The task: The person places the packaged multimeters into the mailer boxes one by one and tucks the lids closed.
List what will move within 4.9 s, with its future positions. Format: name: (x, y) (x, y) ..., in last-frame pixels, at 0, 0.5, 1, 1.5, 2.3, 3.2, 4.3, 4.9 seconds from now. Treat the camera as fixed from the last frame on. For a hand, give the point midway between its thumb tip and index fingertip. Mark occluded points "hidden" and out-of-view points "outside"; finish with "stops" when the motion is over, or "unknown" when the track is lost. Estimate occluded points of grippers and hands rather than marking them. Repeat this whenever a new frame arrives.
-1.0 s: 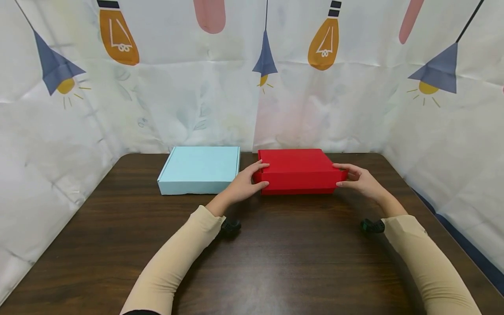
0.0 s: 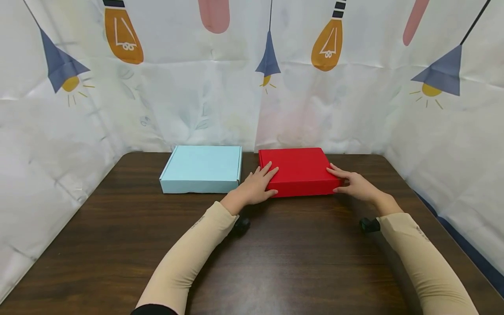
right hand: (324, 180) (324, 182) (326, 183) (334, 191) (332, 190) (329, 184) (320, 179) (321, 179)

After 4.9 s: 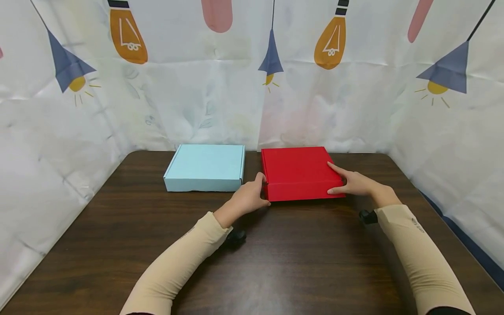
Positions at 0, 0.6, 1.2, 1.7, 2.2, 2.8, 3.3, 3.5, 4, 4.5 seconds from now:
left hand: (260, 195) (262, 193) (260, 184) (262, 179) (277, 177) (282, 177) unknown
right hand: (323, 178) (324, 177) (323, 178) (323, 178) (317, 177) (309, 179) stops

